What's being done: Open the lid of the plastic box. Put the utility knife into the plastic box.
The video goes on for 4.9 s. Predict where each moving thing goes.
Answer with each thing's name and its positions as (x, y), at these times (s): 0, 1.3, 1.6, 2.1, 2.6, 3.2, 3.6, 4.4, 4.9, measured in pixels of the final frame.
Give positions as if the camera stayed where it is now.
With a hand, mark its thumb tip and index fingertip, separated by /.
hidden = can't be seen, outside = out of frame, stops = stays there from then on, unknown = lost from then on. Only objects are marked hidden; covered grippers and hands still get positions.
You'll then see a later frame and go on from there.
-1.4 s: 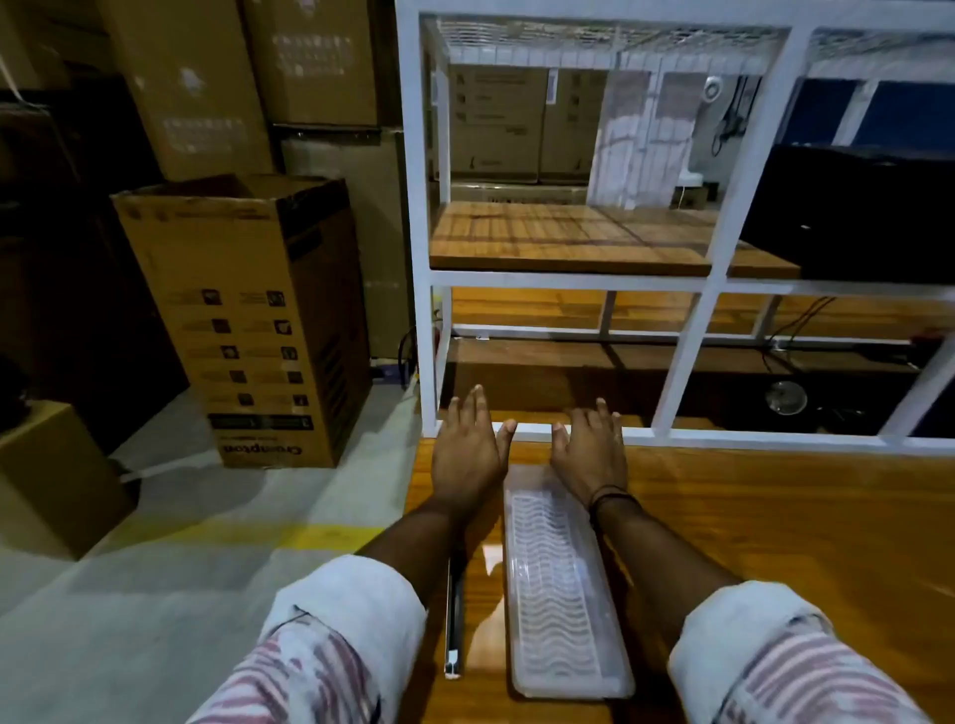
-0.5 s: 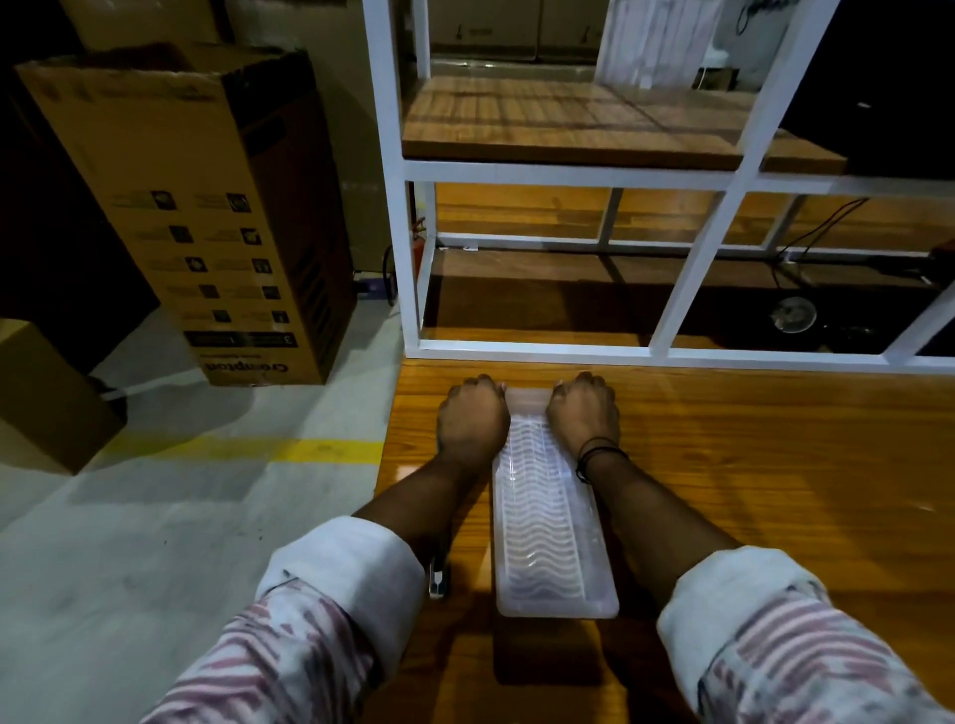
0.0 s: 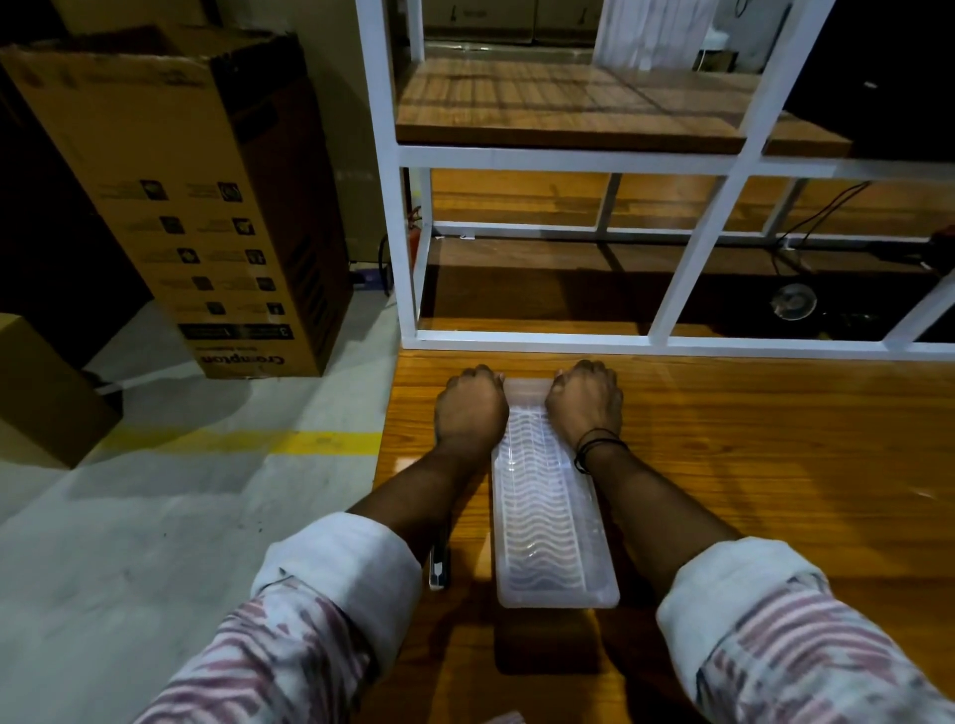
clear plastic lid: (548, 491) (540, 483) (534, 472) (532, 468) (605, 459) (637, 470) (636, 474) stops
utility knife: (439, 558) (439, 558) (439, 558) (439, 558) (439, 558) (439, 558) (433, 490) (427, 507) (418, 493)
clear plastic box with white wavy insert: (546, 500) (540, 492) (535, 483) stops
left hand: (499, 370)/(488, 383) (496, 431)/(501, 444) (495, 458)/(516, 460) (489, 448)/(513, 458) (504, 464)/(520, 462) (505, 468)/(514, 472) (449, 484)/(447, 488) (441, 496)/(423, 490) (450, 457)/(438, 479)
right hand: (563, 372)/(581, 374) (485, 547)/(530, 461) (484, 585)/(517, 461) (479, 573)/(520, 452) (616, 483)/(626, 410) (670, 523)/(680, 472) (654, 504)/(671, 478) (447, 463)/(454, 451) (449, 427)/(455, 449)

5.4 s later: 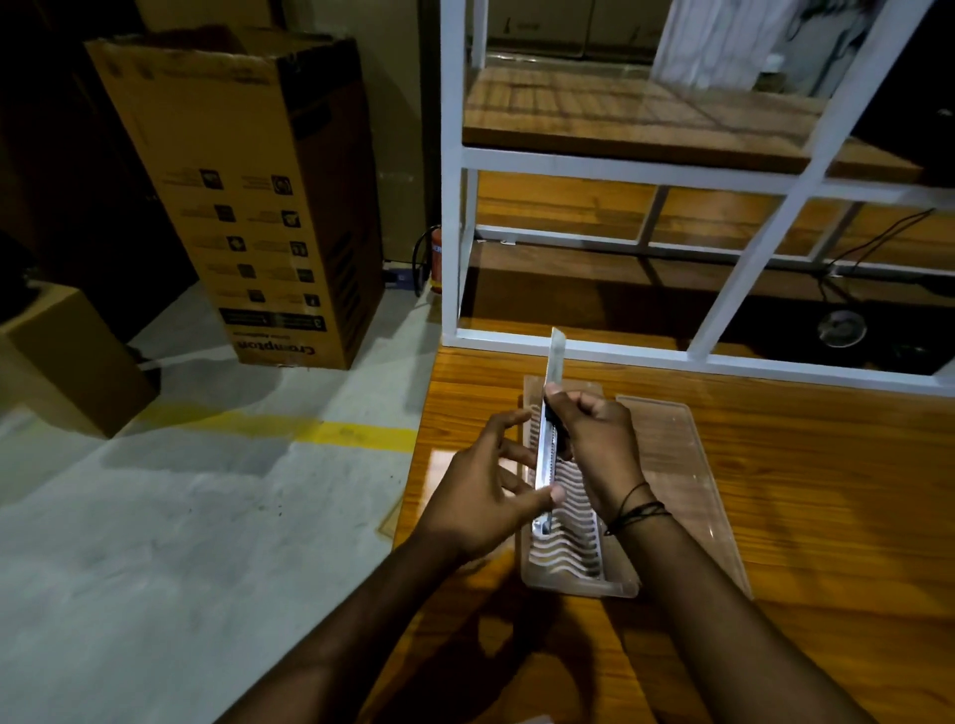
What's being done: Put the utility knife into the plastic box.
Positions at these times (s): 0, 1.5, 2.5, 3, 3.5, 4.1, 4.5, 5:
utility knife: (549, 433) (571, 450) (572, 459) (572, 459) (570, 456) (570, 456) (569, 455) (566, 463)
left hand: (567, 491)/(534, 412) (578, 541)/(561, 438) (586, 540)/(561, 438) (585, 538)/(561, 436) (578, 529)/(560, 434) (572, 535)/(564, 436) (573, 537)/(563, 435) (538, 485)/(523, 444)
right hand: (551, 386)/(537, 411) (569, 434)/(566, 401) (573, 475)/(576, 420) (570, 477)/(576, 420) (568, 473)/(570, 433) (568, 475)/(569, 434) (571, 479)/(571, 437) (560, 484)/(552, 445)

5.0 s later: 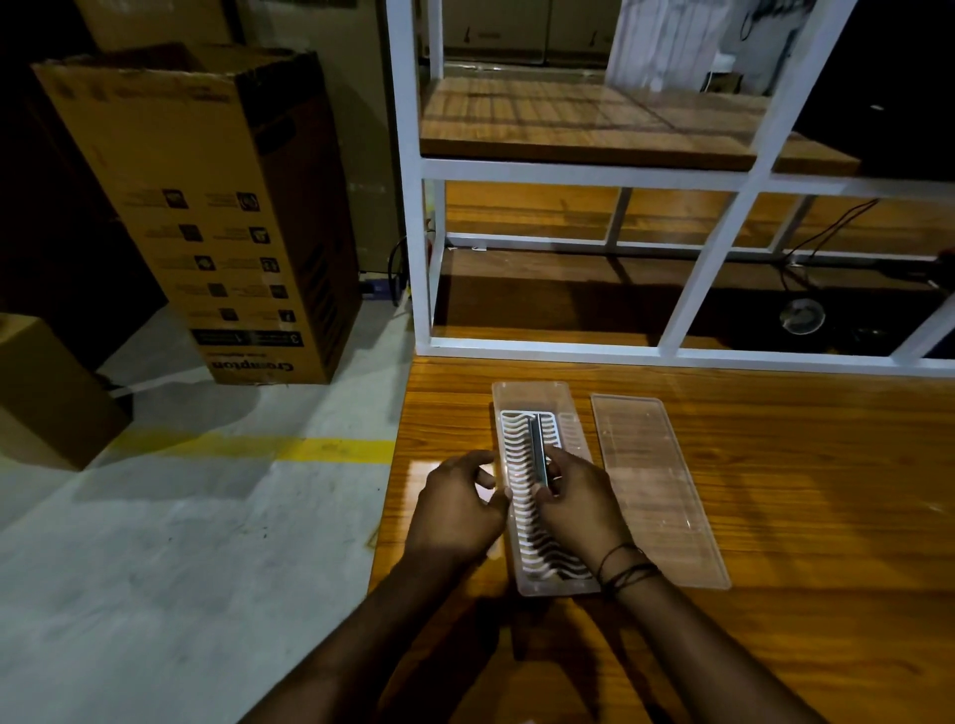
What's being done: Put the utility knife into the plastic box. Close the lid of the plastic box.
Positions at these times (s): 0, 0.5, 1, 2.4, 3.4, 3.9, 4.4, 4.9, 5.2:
clear plastic lid: (657, 487) (657, 487) (657, 487) (603, 458) (541, 458) (540, 462) (532, 455) (536, 463) (536, 464)
clear plastic box with white wavy insert: (548, 487) (548, 485) (547, 485) (551, 488) (546, 485) (542, 486) (533, 469) stops
left hand: (514, 490)/(499, 450) (505, 488)/(505, 444) (505, 488)/(502, 444) (507, 494)/(504, 443) (501, 472)/(511, 467) (524, 491)/(514, 469) (519, 501)/(511, 456) (520, 523)/(507, 460) (522, 524)/(509, 460)
right hand: (536, 487)/(527, 449) (516, 498)/(528, 458) (514, 501)/(534, 465) (596, 455)/(587, 443) (533, 511)/(558, 449) (583, 490)/(577, 488) (593, 499)/(578, 473) (585, 497)/(587, 504) (585, 497)/(592, 504)

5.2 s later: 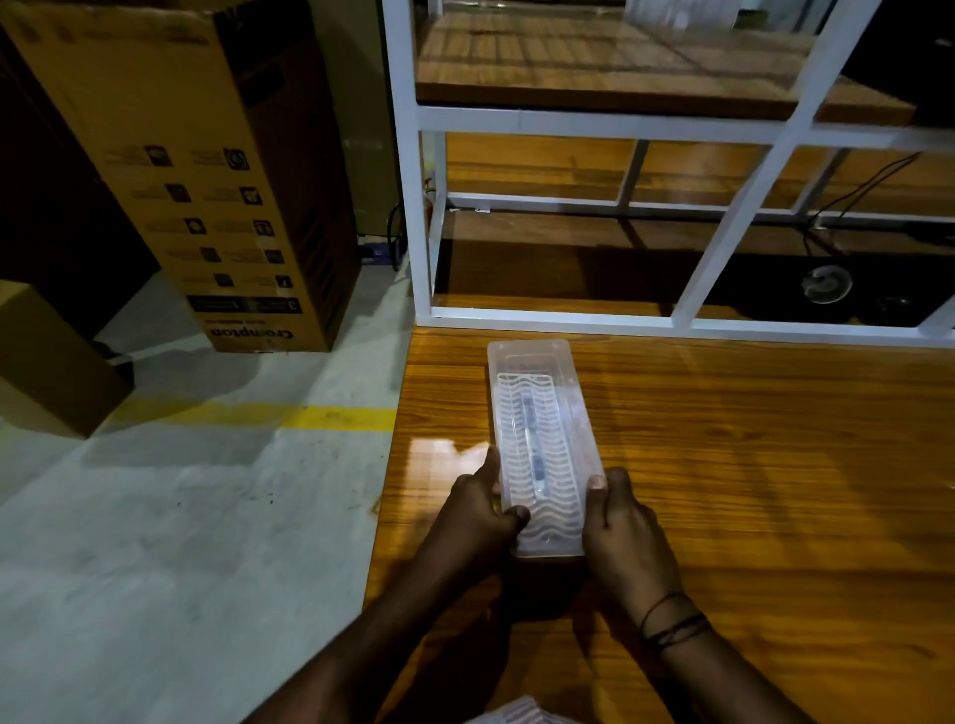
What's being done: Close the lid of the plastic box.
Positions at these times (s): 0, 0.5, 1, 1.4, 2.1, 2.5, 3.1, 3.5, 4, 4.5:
left hand: (528, 507)/(515, 440) (508, 407)/(504, 413) (512, 404)/(489, 351) (523, 397)/(498, 349) (524, 385)/(501, 345) (523, 382)/(502, 346) (526, 417)/(513, 377) (530, 418)/(511, 377) (535, 442)/(511, 394) (532, 450)/(514, 416)
right hand: (594, 479)/(600, 485) (580, 404)/(580, 411) (567, 418)/(582, 378) (546, 396)/(562, 356) (530, 382)/(558, 349) (528, 381)/(556, 348) (560, 404)/(562, 389) (558, 424)/(562, 397) (554, 428)/(552, 404) (552, 440)/(550, 418)

